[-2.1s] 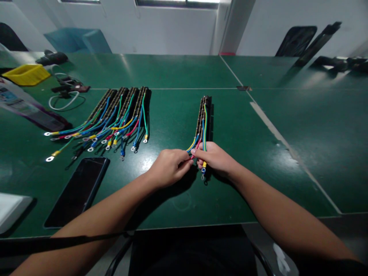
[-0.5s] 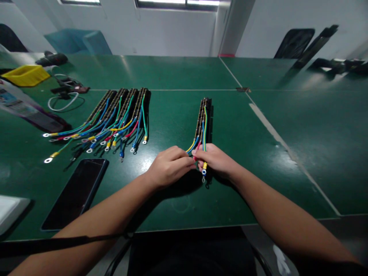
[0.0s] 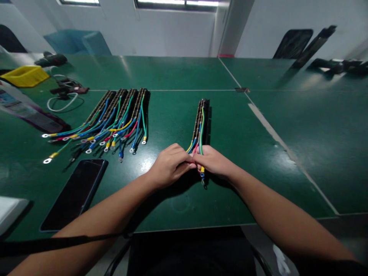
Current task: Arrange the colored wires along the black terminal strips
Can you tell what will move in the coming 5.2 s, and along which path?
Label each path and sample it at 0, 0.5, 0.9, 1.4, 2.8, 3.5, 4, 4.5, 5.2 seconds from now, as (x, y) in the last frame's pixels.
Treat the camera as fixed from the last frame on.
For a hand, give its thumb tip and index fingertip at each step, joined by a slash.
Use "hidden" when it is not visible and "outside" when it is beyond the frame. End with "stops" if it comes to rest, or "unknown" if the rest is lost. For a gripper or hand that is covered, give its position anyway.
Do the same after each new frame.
left hand: (195, 166)/(193, 165) (194, 163)/(191, 163) (195, 166)/(190, 165) (194, 160)/(189, 162) (193, 167)/(187, 169) (193, 169)/(190, 167) stops
right hand: (189, 158)/(192, 164) (189, 156)/(193, 163) (189, 155)/(193, 164) (187, 156)/(191, 163) (189, 153)/(193, 160) (190, 150)/(194, 159) stops

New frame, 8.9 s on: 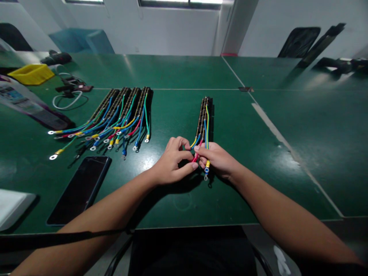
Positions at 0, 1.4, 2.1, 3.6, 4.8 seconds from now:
left hand: (197, 166)/(195, 164) (193, 164)/(187, 165) stops

